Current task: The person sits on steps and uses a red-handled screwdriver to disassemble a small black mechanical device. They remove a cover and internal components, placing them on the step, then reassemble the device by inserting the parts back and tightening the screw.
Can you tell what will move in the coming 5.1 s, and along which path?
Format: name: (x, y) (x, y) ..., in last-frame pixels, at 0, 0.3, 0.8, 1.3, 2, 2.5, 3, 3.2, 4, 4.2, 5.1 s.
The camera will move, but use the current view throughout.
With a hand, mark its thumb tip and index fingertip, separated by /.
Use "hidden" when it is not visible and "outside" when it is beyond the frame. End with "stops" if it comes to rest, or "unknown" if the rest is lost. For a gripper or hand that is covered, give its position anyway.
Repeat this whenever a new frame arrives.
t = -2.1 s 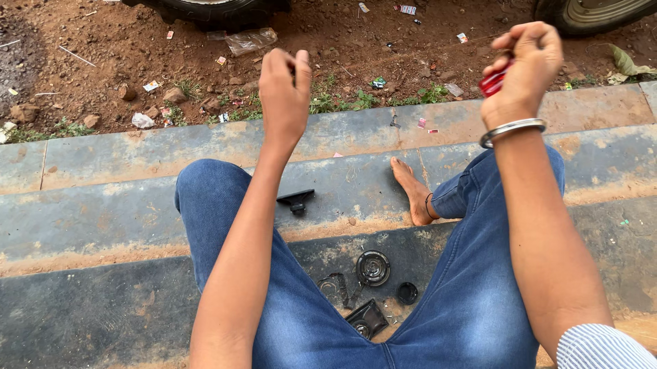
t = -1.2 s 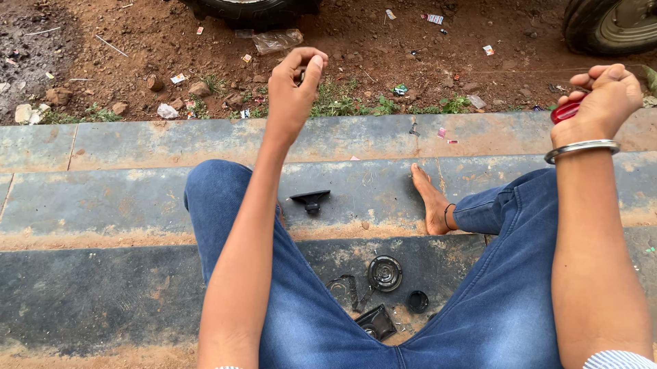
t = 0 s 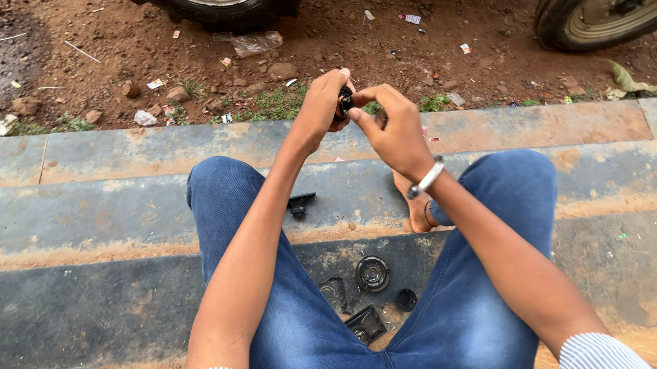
red-handled screwdriver: hidden hidden (388, 135) (395, 134) (395, 136) (395, 138) (417, 117) (416, 117) (383, 151) (374, 160) hidden
small black device with copper coil: (343, 104) (343, 109) (338, 117) (304, 83) (337, 99) (342, 107) (328, 106) (315, 96) (341, 103) (346, 107) (302, 89)
left hand: (341, 70)/(348, 95) (345, 77)/(346, 101) (339, 91)/(343, 108) (289, 50)/(305, 65) (320, 63)/(345, 91) (336, 67)/(350, 106) (321, 61)/(338, 102) (297, 57)/(322, 88) (334, 69)/(339, 90) (337, 69)/(346, 94) (284, 49)/(301, 79)
right hand: (357, 115)/(359, 102) (355, 110)/(359, 110) (379, 90)/(379, 96) (389, 87)/(392, 91) (349, 105)/(354, 81) (363, 99)/(365, 110) (414, 70)/(415, 79) (412, 75)/(413, 78) (358, 108)/(368, 77) (340, 121)/(343, 118) (415, 74)/(411, 89)

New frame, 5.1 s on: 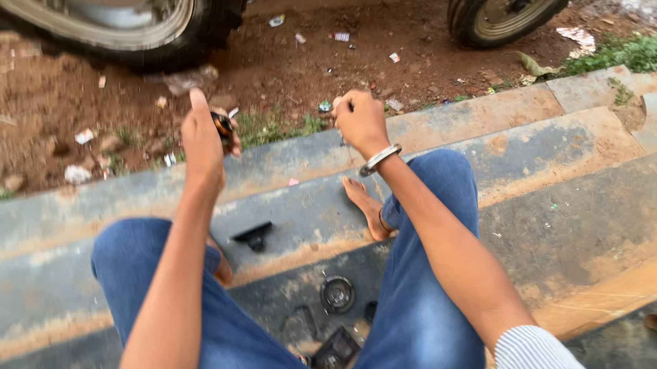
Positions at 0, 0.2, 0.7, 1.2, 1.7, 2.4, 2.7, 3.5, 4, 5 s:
red-handled screwdriver: hidden hidden hidden (313, 171) (324, 161) (323, 151) (351, 140) (332, 152) (319, 160) hidden
small black device with copper coil: (222, 128) (212, 122) (264, 139) (266, 136) (263, 137) (241, 130) (236, 129) (251, 136) (265, 148) (241, 136)
left hand: (192, 92)/(220, 118) (183, 89)/(213, 116) (249, 107)/(272, 136) (246, 103)/(267, 133) (247, 103)/(271, 139) (215, 102)/(238, 120) (204, 97)/(243, 119) (225, 101)/(261, 128) (258, 115)/(270, 143) (216, 103)/(240, 127)
right hand: (337, 96)/(337, 110) (342, 103)/(347, 114) (273, 147)/(280, 133) (277, 136)/(281, 140) (292, 121)/(288, 131) (306, 98)/(311, 106) (343, 84)/(347, 94) (258, 146)/(267, 123) (295, 109)/(285, 124) (301, 143)/(296, 134)

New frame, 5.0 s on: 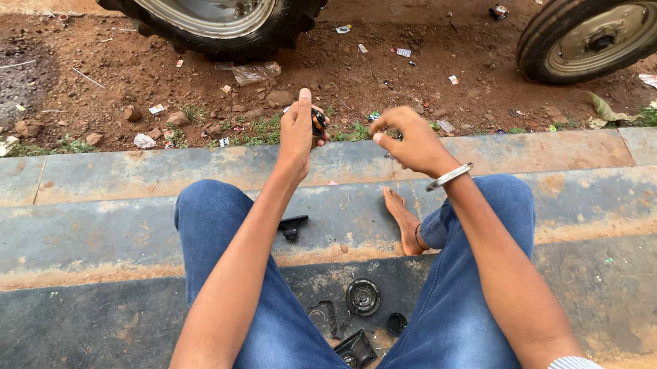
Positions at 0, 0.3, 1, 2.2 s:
small black device with copper coil: (318, 123) (323, 131) (335, 122) (294, 102)
left hand: (304, 91)/(318, 115) (309, 99)/(322, 121) (326, 89)/(338, 113) (282, 80)/(292, 92)
right hand: (373, 137)/(370, 128) (357, 128)/(360, 97) (360, 134)/(361, 148) (365, 133)/(371, 139)

